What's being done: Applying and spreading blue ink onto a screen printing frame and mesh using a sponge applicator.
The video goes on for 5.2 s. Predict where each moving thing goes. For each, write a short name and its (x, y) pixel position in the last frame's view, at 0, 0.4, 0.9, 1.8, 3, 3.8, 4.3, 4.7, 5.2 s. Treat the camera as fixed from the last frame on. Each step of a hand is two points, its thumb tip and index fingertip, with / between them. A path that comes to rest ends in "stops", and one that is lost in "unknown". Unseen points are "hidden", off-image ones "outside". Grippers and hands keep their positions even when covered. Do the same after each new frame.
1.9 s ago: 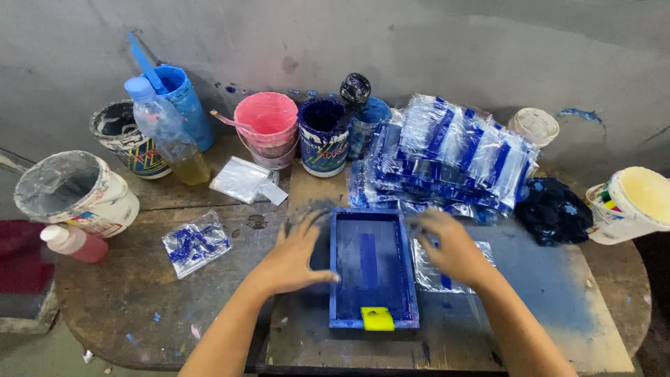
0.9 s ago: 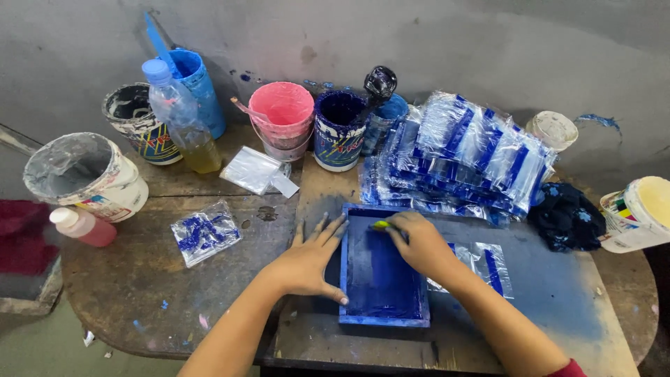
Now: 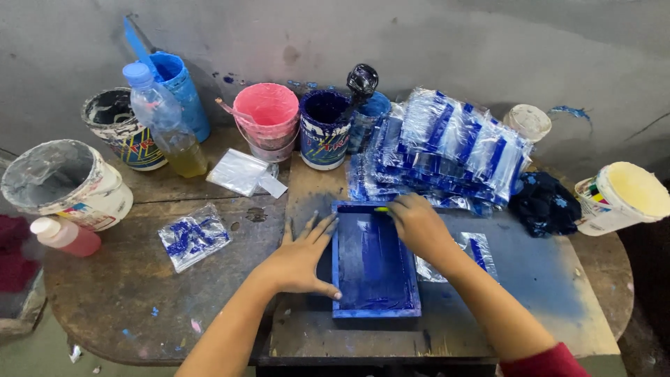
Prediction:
yellow sponge applicator: (383, 210) (388, 260) (379, 297) (371, 285) (384, 275) (371, 297) (357, 207) (356, 264) (354, 221)
right hand: (393, 213)/(388, 209) (407, 271)/(392, 256) (388, 307)/(380, 292) (379, 297)/(373, 292) (406, 273)/(383, 281) (395, 298)/(370, 291) (369, 208)/(361, 207) (376, 266)/(361, 261) (368, 223)/(359, 219)

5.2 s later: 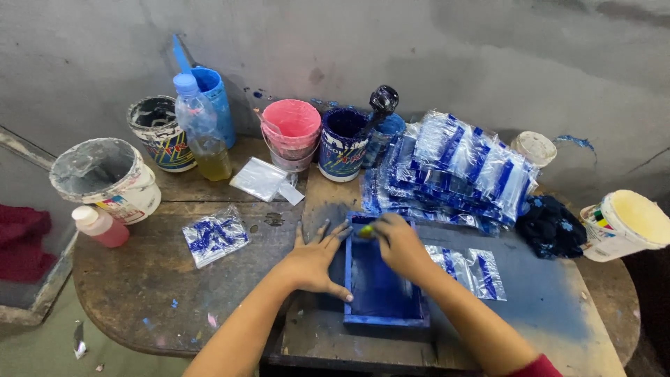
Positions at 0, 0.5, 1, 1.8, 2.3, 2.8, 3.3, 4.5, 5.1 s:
yellow sponge applicator: (366, 231) (360, 287) (376, 225) (381, 297) (385, 240) (392, 291) (394, 226) (387, 259) (385, 306)
left hand: (362, 302)/(344, 239) (351, 302)/(348, 227) (353, 302)/(349, 228) (354, 303)/(351, 227) (363, 303)/(344, 240) (355, 304)/(350, 235) (356, 304)/(348, 239) (356, 304)/(348, 239) (358, 303)/(343, 248)
right hand: (379, 234)/(371, 230) (380, 292)/(358, 282) (387, 230)/(378, 225) (403, 297)/(381, 299) (399, 244)/(388, 238) (411, 295)/(391, 296) (410, 230)/(397, 223) (402, 269)/(391, 254) (404, 313)/(391, 306)

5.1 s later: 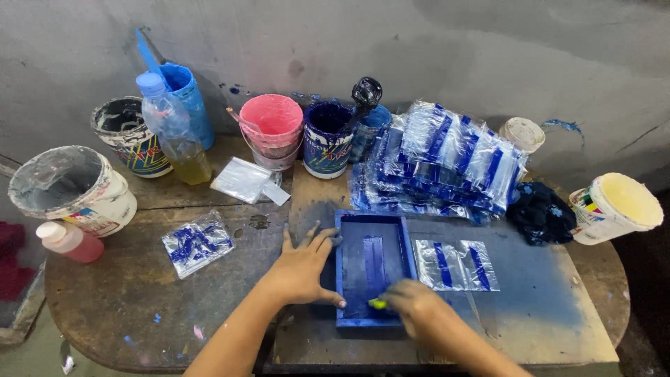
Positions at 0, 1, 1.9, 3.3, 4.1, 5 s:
yellow sponge applicator: (378, 304) (385, 269) (373, 254) (370, 275) (382, 241) (388, 235)
left hand: (348, 306)/(331, 248) (347, 306)/(336, 237) (353, 291)/(332, 245) (342, 290)/(335, 227) (346, 308)/(337, 240) (351, 307)/(335, 244)
right hand: (397, 310)/(383, 303) (403, 271)/(383, 273) (387, 259)/(378, 254) (392, 279)/(371, 271) (400, 245)/(384, 241) (402, 239)/(391, 235)

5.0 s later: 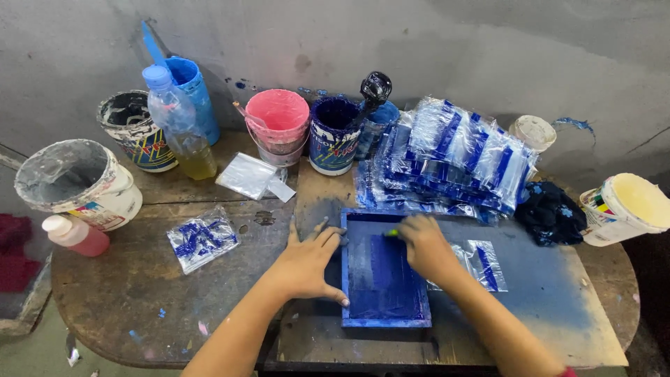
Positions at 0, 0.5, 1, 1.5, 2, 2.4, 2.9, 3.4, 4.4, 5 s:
yellow sponge applicator: (393, 232) (398, 306) (380, 230) (383, 301) (387, 229) (389, 305) (375, 215) (381, 300) (369, 311) (374, 243)
left hand: (355, 305)/(339, 242) (350, 305)/(341, 236) (349, 307)/(341, 234) (348, 305)/(341, 236) (357, 291)/(341, 231) (359, 290)/(342, 232) (359, 290)/(336, 240) (350, 291)/(341, 228) (358, 291)/(343, 223) (361, 293)/(338, 239)
right hand: (407, 237)/(395, 232) (422, 317)/(403, 302) (392, 239)/(383, 224) (406, 308)/(386, 294) (399, 232)/(390, 229) (406, 304)/(392, 301) (386, 218)/(376, 216) (399, 301)/(380, 297) (386, 312)/(370, 306) (390, 245)/(378, 240)

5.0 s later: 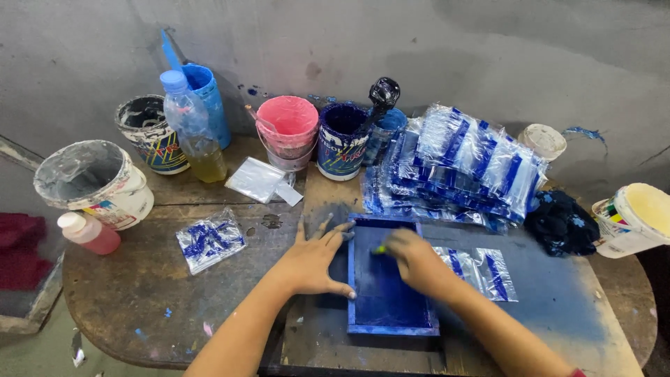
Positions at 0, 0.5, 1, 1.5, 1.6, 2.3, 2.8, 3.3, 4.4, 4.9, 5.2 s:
yellow sponge applicator: (380, 250) (396, 285) (393, 229) (395, 315) (398, 291) (403, 278) (391, 308) (386, 247) (396, 231) (399, 298) (382, 224)
left hand: (366, 299)/(344, 245) (354, 301)/(350, 258) (354, 313)/(352, 253) (358, 309)/(349, 257) (358, 311)/(349, 258) (355, 310)/(350, 247) (354, 309)/(350, 246) (358, 311)/(346, 254) (360, 303)/(346, 245) (352, 302)/(348, 237) (353, 299)/(348, 239)
right hand: (397, 253)/(385, 247) (414, 289)/(397, 284) (409, 234)/(396, 232) (413, 315)/(398, 311) (414, 295)/(405, 288) (425, 286)/(406, 273) (405, 318)/(395, 301) (395, 252)/(387, 246) (409, 234)/(400, 230) (418, 301)/(400, 295) (396, 226)/(386, 218)

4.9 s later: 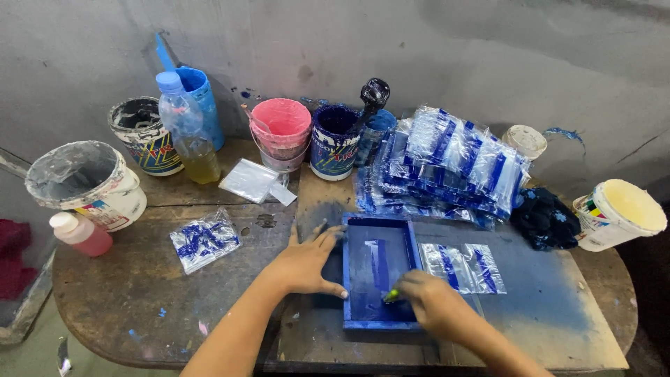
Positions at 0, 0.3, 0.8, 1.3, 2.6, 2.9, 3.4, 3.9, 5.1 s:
yellow sponge applicator: (393, 294) (375, 222) (377, 304) (356, 215) (375, 297) (381, 269) (382, 268) (395, 241) (387, 218)
left hand: (348, 297)/(342, 234) (349, 294)/(342, 237) (350, 295)/(341, 236) (357, 283)/(339, 220) (349, 286)/(346, 225) (350, 286)/(346, 224) (350, 286)/(343, 227) (361, 288)/(340, 231) (357, 269)/(339, 229)
right hand: (411, 296)/(394, 291) (389, 224)/(379, 217) (394, 304)/(377, 298) (367, 217)/(361, 215) (392, 299)/(376, 290) (399, 274)/(382, 270) (400, 275)/(382, 263) (409, 243)/(398, 238) (394, 214)/(387, 208)

